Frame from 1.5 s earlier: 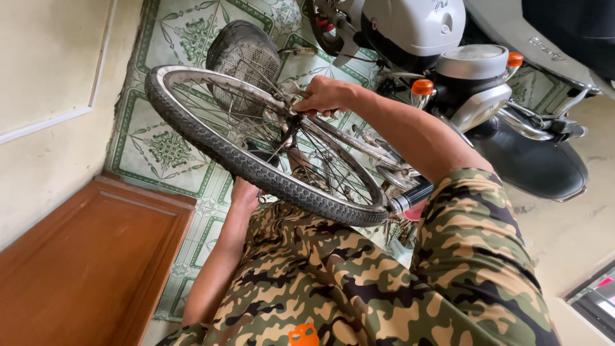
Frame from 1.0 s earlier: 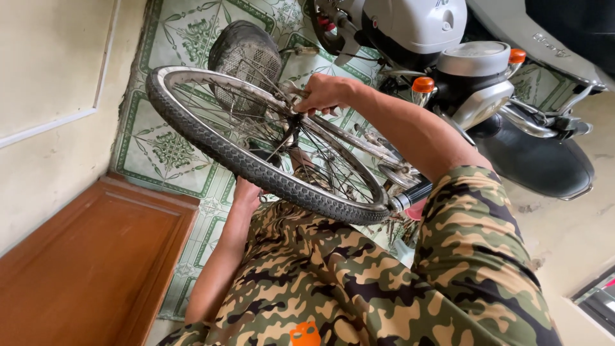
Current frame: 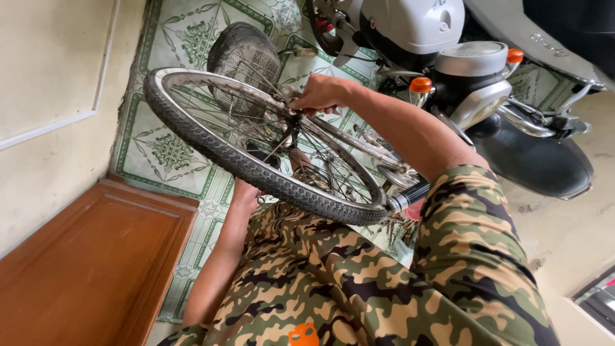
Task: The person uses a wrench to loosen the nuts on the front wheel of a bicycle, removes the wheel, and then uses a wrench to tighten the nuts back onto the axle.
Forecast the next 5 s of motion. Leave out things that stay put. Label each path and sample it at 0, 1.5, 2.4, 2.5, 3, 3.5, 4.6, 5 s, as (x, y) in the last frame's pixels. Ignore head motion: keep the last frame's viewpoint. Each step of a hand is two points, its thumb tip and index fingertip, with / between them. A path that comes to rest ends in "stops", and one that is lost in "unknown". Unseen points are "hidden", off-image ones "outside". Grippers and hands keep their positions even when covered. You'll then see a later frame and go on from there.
silver combination wrench: (307, 99) (307, 98) (310, 92) (315, 84) (471, 255) (353, 251) (315, 179) (320, 155)
silver combination wrench: (259, 196) (260, 196) (261, 200) (262, 197) (258, 178) (230, 211) (211, 224) (194, 233)
bicycle front wheel: (269, 144) (269, 144) (269, 144) (269, 144) (316, 164) (310, 104) stops
left hand: (263, 167)/(265, 167) (265, 168)/(267, 167) (268, 170)/(270, 169) (268, 168)/(270, 169) (263, 173)/(272, 174) (239, 205)/(237, 201) (220, 215)/(222, 211) (200, 227)/(203, 226)
right hand: (291, 109)/(307, 116) (292, 111)/(307, 113) (304, 107)/(311, 107) (311, 104)/(316, 103) (434, 262)/(435, 246) (348, 244)/(345, 250) (313, 190)/(311, 181) (317, 162)/(316, 153)

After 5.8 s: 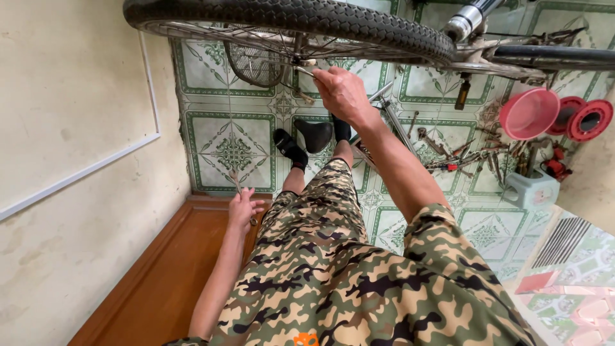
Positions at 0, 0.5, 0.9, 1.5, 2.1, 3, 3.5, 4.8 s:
silver combination wrench: (313, 75) (279, 75) (304, 79) (291, 89) (321, 84) (289, 99) (298, 97) (327, 89)
silver combination wrench: (242, 197) (246, 193) (242, 198) (245, 189) (242, 191) (236, 190) stops
small metal axle nut: (297, 66) (298, 68) (299, 69) (301, 71) (304, 70) (299, 76) stops
right hand: (316, 79)/(314, 73) (273, 69)/(265, 76) (299, 86)/(304, 90) (286, 88)/(279, 91) (326, 89)/(330, 94) (279, 100)/(273, 107) (288, 100)/(281, 104) (329, 92)/(329, 95)

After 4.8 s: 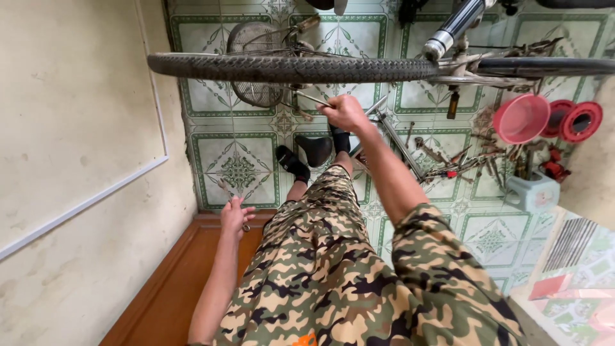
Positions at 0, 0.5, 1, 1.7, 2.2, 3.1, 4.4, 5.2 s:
silver combination wrench: (318, 101) (277, 103) (314, 93) (274, 102) (312, 98) (284, 95) (266, 106) (310, 96)
right hand: (320, 104)/(321, 106) (270, 103)/(261, 109) (319, 97)/(321, 99) (257, 105)/(253, 112) (316, 103)/(321, 108) (273, 100)/(276, 102) (252, 104)/(246, 109) (316, 100)/(321, 106)

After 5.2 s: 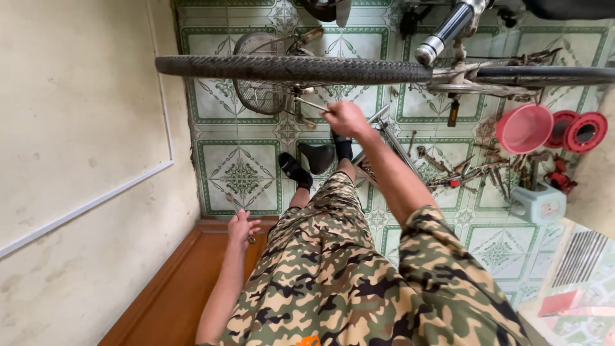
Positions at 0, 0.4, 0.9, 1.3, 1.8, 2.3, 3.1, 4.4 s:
silver combination wrench: (316, 106) (294, 120) (297, 106) (323, 111) (273, 118) (323, 112) (272, 115) (277, 108)
right hand: (322, 110)/(327, 115) (297, 117)/(288, 128) (290, 109)/(292, 113) (330, 115)/(335, 123) (260, 120)/(252, 126) (331, 117)/(330, 113) (249, 120)/(247, 112) (266, 111)/(269, 108)

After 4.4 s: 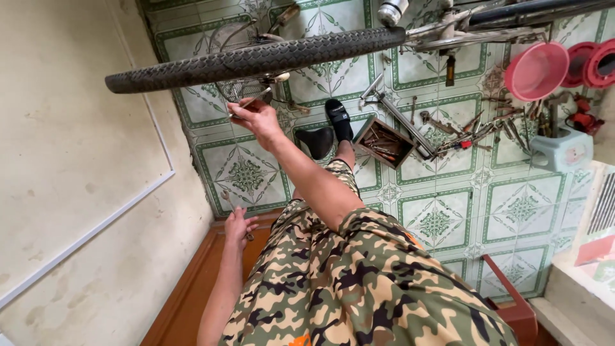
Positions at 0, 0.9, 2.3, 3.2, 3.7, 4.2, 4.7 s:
silver combination wrench: (249, 103) (284, 99) (246, 108) (265, 115) (273, 96) (271, 115) (261, 104)
right hand: (237, 107)/(241, 104) (290, 101)/(292, 112) (233, 108)/(231, 110) (264, 115)/(260, 127) (270, 100)/(271, 102) (274, 113)/(269, 123) (255, 108)/(259, 112)

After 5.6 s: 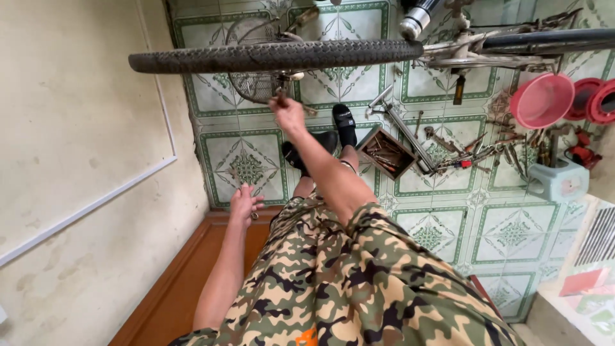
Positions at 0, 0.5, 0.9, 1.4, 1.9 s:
silver combination wrench: (282, 99) (301, 102) (296, 126) (250, 163) (249, 184)
silver combination wrench: (244, 195) (267, 153) (281, 128) (242, 164) (242, 185)
left hand: (246, 184)/(251, 186) (269, 137)/(274, 138) (287, 125)/(298, 133) (243, 153)/(254, 155) (244, 173)/(256, 174)
right hand: (270, 104)/(270, 102) (314, 106)/(315, 108) (301, 135)/(303, 134) (285, 94)/(289, 89) (277, 88)/(284, 95)

